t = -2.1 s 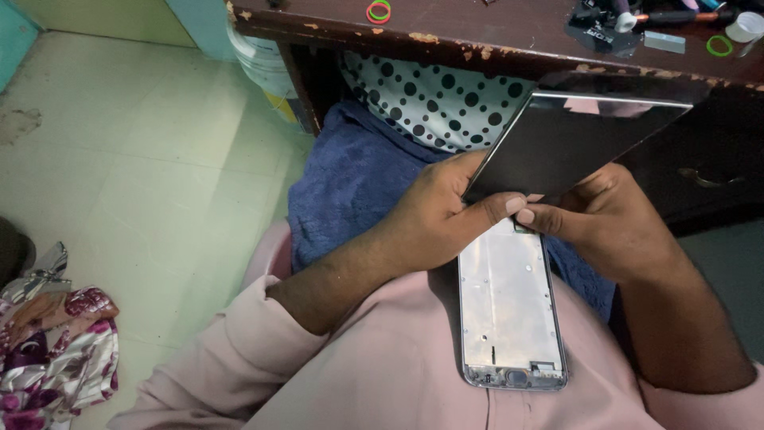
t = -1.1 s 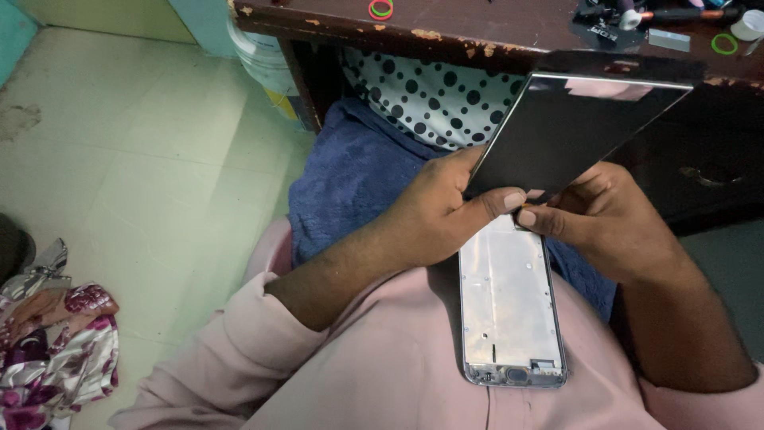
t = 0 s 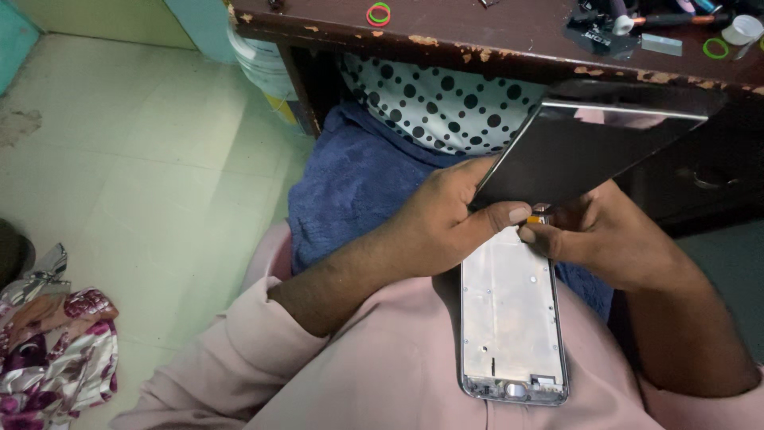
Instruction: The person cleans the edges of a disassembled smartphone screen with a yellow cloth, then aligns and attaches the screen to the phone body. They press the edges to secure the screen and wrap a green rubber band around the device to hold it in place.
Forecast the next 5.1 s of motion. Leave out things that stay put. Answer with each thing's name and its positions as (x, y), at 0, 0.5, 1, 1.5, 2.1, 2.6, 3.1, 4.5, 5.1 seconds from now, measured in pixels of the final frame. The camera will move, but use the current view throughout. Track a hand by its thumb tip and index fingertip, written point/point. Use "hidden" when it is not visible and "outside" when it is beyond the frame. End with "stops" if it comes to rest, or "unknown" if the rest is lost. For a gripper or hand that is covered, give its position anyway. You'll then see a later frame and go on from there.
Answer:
black smartphone screen: (577, 152) (573, 158) (573, 187) (513, 288) (479, 257) (487, 259) (461, 230) (436, 194) (494, 164)
smartphone body: (510, 311) (509, 309) (507, 307) (506, 295) (474, 263) (472, 266) (459, 233) (436, 194) (494, 164)
left hand: (523, 209)/(531, 186) (521, 213)/(529, 182) (515, 225)/(518, 210) (446, 197)/(515, 158) (417, 110)/(483, 150) (413, 180)/(483, 147) (395, 165)/(462, 127) (395, 154)/(432, 85) (537, 242)/(531, 169)
right hand: (529, 235)/(517, 204) (527, 237)/(512, 199) (590, 244)/(627, 164) (568, 390)/(566, 334) (539, 360)/(520, 282) (529, 347)/(512, 274) (509, 337)/(484, 245) (484, 247)/(465, 236) (536, 213)/(562, 174)

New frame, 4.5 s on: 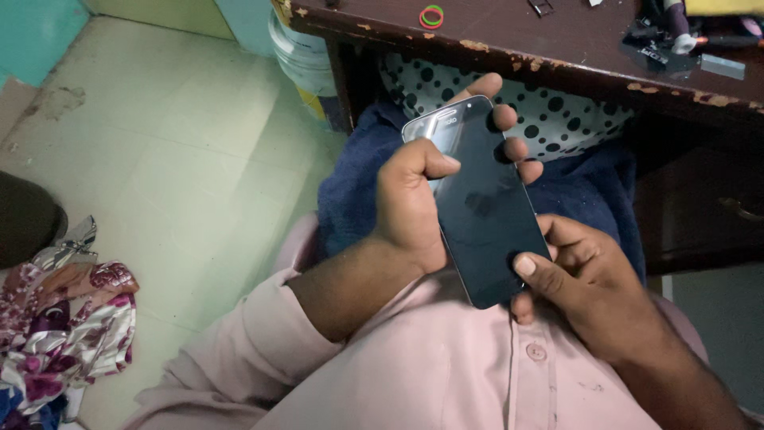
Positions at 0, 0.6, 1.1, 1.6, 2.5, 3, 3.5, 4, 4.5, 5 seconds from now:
black smartphone screen: (480, 201) (547, 175) (550, 167) (525, 183) (586, 211) (581, 217) (574, 224) (569, 225) (565, 220) (550, 196)
smartphone body: (480, 201) (547, 175) (550, 167) (525, 183) (586, 211) (581, 219) (573, 227) (569, 228) (565, 222) (550, 196)
left hand: (446, 158)/(489, 92) (592, 258)/(586, 183) (598, 267)/(596, 211) (560, 248)/(568, 259) (531, 201)/(538, 191) (592, 321)/(589, 270) (595, 329)/(575, 287) (593, 332)/(576, 293) (596, 350)/(581, 299) (478, 158)/(583, 186)
right hand: (523, 258)/(502, 246) (586, 229)/(617, 191) (605, 235)/(617, 212) (603, 228)/(600, 207) (579, 307)/(636, 293) (608, 311)/(639, 278) (605, 316)/(626, 291) (595, 305)/(617, 295) (589, 325)/(627, 298) (537, 315)/(576, 301)

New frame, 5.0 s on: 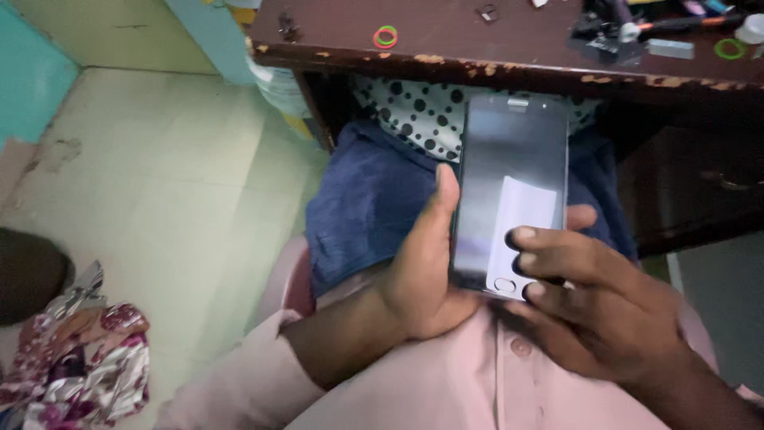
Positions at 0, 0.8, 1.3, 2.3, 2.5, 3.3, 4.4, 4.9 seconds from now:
black smartphone screen: (511, 195) (482, 191) (486, 191) (499, 199) (505, 200) (493, 195) (483, 188) (482, 191)
smartphone body: (511, 195) (478, 191) (477, 193) (477, 218) (480, 222) (491, 197) (483, 188) (482, 191)
left hand: (437, 165)/(542, 181) (432, 173)/(504, 189) (452, 180)/(516, 215) (457, 176)/(514, 198) (468, 181)/(519, 208) (439, 174)/(517, 203) (418, 170)/(509, 183) (417, 173)/(508, 182)
right hand: (515, 311)/(547, 294) (496, 277)/(511, 267) (503, 284)/(511, 259) (507, 264)/(528, 249) (510, 263)/(538, 258) (507, 278)/(519, 265) (491, 294)/(497, 268) (492, 296)/(500, 272)

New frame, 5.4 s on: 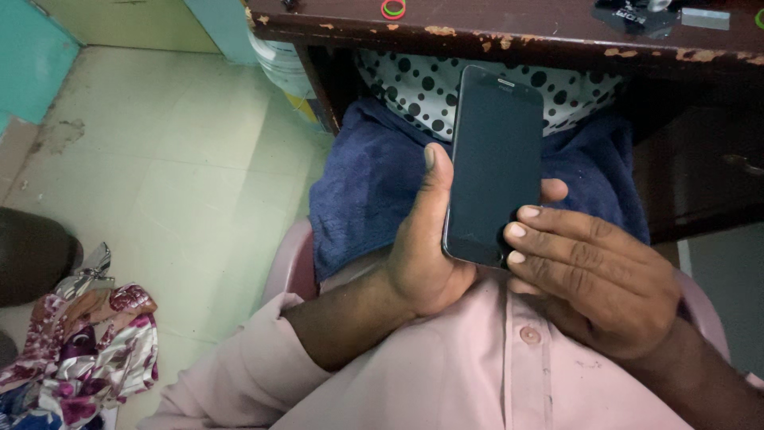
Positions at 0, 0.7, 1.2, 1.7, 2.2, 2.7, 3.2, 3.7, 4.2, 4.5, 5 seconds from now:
black smartphone screen: (495, 167) (495, 168) (495, 170) (503, 161) (508, 137) (506, 174) (506, 190) (519, 189) (523, 186) (517, 169) (506, 175)
smartphone body: (495, 167) (495, 168) (495, 170) (503, 161) (508, 137) (506, 174) (506, 190) (519, 189) (523, 186) (517, 169) (506, 175)
left hand: (420, 153)/(525, 150) (422, 151)/(523, 154) (430, 149)/(526, 164) (509, 218)/(528, 168) (521, 259)/(506, 148) (515, 235)/(507, 186) (524, 238)/(513, 208) (519, 235)/(507, 218) (520, 233)/(513, 216) (512, 195)/(516, 198) (479, 149)/(490, 134)
right hand: (503, 283)/(514, 253) (503, 282)/(513, 253) (494, 274)/(514, 251) (534, 252)/(538, 249) (563, 243)/(569, 248) (573, 240)/(567, 216) (554, 235)/(561, 225) (541, 261)/(544, 235) (545, 263)/(554, 247) (553, 235)/(563, 236) (559, 228)/(559, 169)

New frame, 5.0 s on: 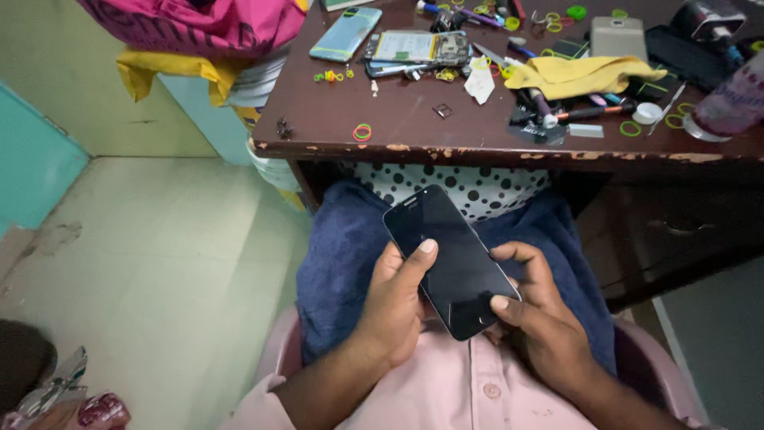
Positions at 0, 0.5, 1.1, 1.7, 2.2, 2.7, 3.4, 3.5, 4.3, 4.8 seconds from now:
black smartphone screen: (451, 262) (394, 255) (354, 248) (411, 258) (387, 222) (460, 302) (382, 243) (416, 259) (398, 302) (339, 248)
smartphone body: (451, 262) (394, 255) (354, 248) (411, 258) (387, 222) (460, 302) (382, 243) (416, 259) (398, 302) (341, 248)
red rubber band: (362, 134) (362, 134) (362, 134) (409, 211) (438, 175) (440, 285) (351, 213) (379, 232) (364, 333) (352, 297)
green rubber band: (363, 130) (363, 130) (363, 130) (363, 130) (363, 130) (363, 130) (363, 130) (363, 130) (367, 126) (392, 186)
left hand: (427, 244)/(436, 231) (382, 230)/(389, 218) (349, 227)/(355, 210) (401, 252)/(388, 215) (368, 199)/(368, 182) (436, 287)/(447, 269) (351, 229)/(334, 200) (370, 242)/(361, 221) (380, 310)/(403, 281) (306, 215)/(351, 207)
right hand: (497, 300)/(492, 253) (441, 179)/(446, 175) (364, 126)/(368, 121) (428, 205)/(426, 212) (656, 150)/(552, 163) (485, 357)/(434, 302) (423, 166)/(420, 149) (397, 149)/(393, 132) (366, 123)/(374, 117) (378, 160)/(389, 152)

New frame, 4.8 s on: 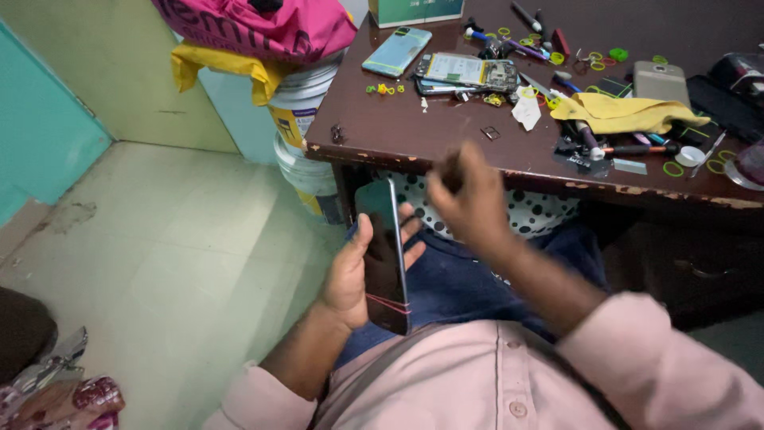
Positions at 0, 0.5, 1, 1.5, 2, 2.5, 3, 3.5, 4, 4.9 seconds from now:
black smartphone screen: (384, 256) (415, 263) (450, 309) (466, 302) (488, 304) (512, 337) (462, 313) (499, 307) (507, 364) (501, 339)
smartphone body: (387, 256) (419, 263) (452, 309) (470, 300) (490, 308) (517, 338) (462, 313) (502, 310) (516, 373) (506, 340)
red rubber band: (387, 303) (412, 313) (435, 357) hidden hidden hidden (433, 358) (474, 334) hidden hidden
green rubber band: (436, 202) (465, 288) (568, 290) (535, 311) (518, 297) (492, 311) (515, 289) (575, 246) (545, 342) (481, 334)
left hand: (359, 221)/(400, 218) (393, 218)/(428, 249) (435, 249)/(492, 285) (474, 302)/(488, 293) (467, 335)/(506, 293) (517, 365)/(514, 318) (427, 260)/(509, 280) (451, 325)/(524, 278) (471, 414)/(543, 328) (506, 365)/(511, 336)
right hand: (430, 176)/(443, 171) (523, 294)/(524, 278) (556, 310)/(590, 286) (516, 372)/(528, 245) (511, 325)/(506, 270) (499, 364)/(485, 295) (644, 273)/(605, 297) (691, 237)/(628, 173) (672, 350)/(604, 222) (528, 373)/(516, 323)

